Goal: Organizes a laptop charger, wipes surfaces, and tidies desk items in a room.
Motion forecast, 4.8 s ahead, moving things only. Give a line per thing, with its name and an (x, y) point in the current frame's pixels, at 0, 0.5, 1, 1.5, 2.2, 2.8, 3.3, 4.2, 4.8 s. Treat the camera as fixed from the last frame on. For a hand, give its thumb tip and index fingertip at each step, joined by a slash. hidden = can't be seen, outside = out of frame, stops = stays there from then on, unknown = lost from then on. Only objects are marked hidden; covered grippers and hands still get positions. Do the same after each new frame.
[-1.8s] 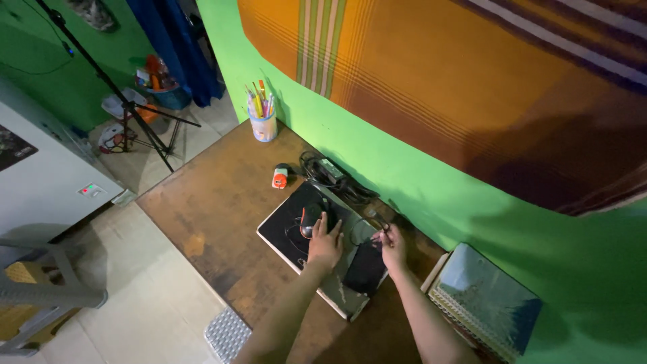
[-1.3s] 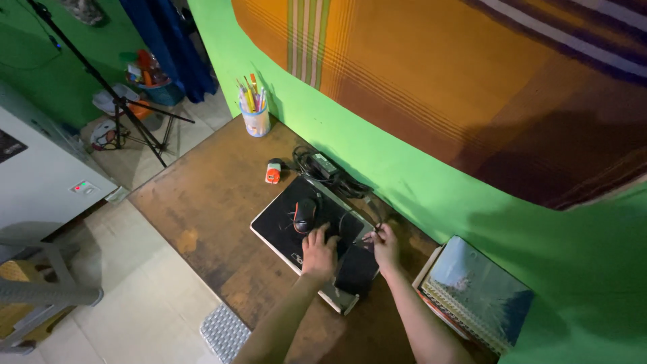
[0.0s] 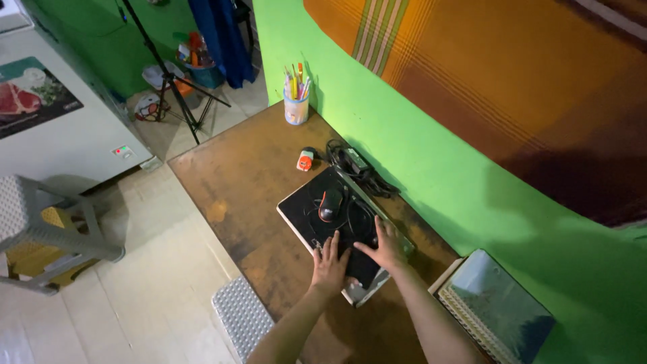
gray woven-top plastic stool: (243, 318) (243, 318) (243, 318) (243, 318) (243, 318) (248, 337) (261, 336) outside outside
left hand: (356, 284)/(349, 246) (281, 262)/(262, 246) (196, 322)/(172, 307) outside/(143, 362) (238, 361)/(224, 351) (262, 356)/(246, 343) (254, 362)/(236, 351) outside outside
right hand: (356, 245)/(378, 213) (352, 238)/(367, 211) (281, 268)/(285, 246) (249, 358)/(250, 336) (300, 350)/(320, 331) (309, 341)/(314, 339) (308, 341)/(321, 329) (186, 329)/(186, 319) (43, 350)/(49, 339)

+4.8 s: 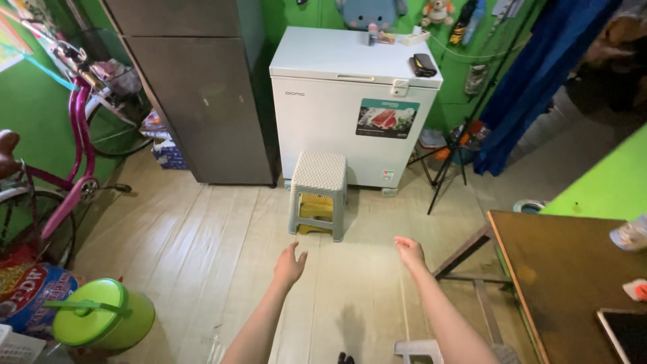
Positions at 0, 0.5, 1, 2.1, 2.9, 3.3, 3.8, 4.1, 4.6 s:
gray woven-top plastic stool: (318, 189) (318, 189) (318, 189) (324, 186) (333, 184) (333, 182) (336, 166) stops
left hand: (306, 252)/(295, 241) (309, 193)/(298, 187) (297, 175)/(290, 174) (303, 184)/(296, 184) (313, 186)/(305, 186) (317, 185)/(308, 185) (331, 154)/(324, 152) (343, 121)/(340, 125) (354, 79)/(358, 76)
right hand: (397, 241)/(396, 238) (378, 197)/(376, 195) (369, 188)/(368, 188) (343, 177)/(348, 185) (358, 172)/(355, 184) (357, 172)/(359, 180) (380, 152)/(382, 162) (393, 135)/(396, 141) (419, 90)/(425, 81)

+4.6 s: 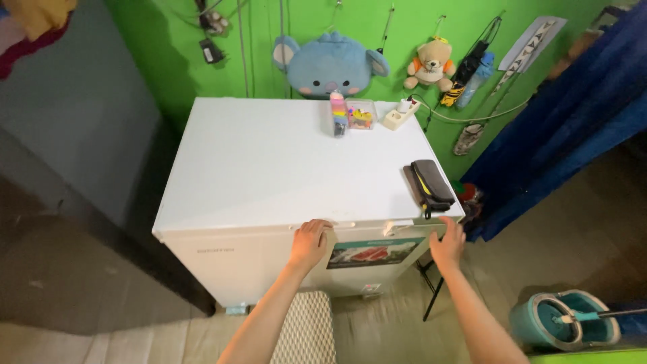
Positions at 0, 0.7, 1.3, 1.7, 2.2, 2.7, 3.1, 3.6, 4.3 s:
dark pouch with yellow zipper: (430, 186) (428, 176) (452, 256) outside outside outside outside hidden hidden
left hand: (323, 235)/(329, 228) (319, 209)/(319, 202) (361, 240)/(359, 218) (445, 344)/(449, 315) outside outside outside unknown
right hand: (433, 231)/(441, 218) (413, 194)/(433, 174) (464, 273)/(472, 249) outside outside outside outside unknown

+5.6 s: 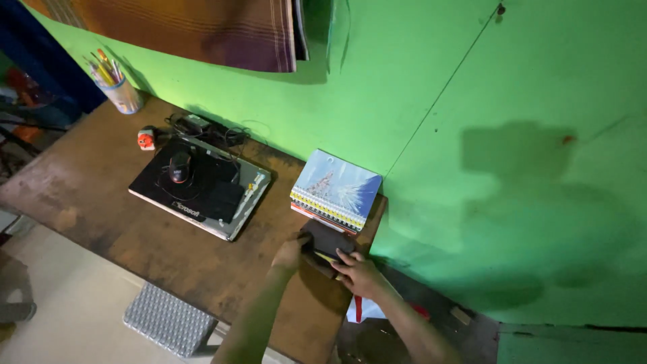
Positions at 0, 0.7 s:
dark pouch with yellow zipper: (327, 246) (317, 234)
left hand: (305, 246)/(311, 235) (303, 249)/(299, 227)
right hand: (341, 280)/(330, 263) (313, 261)/(311, 236)

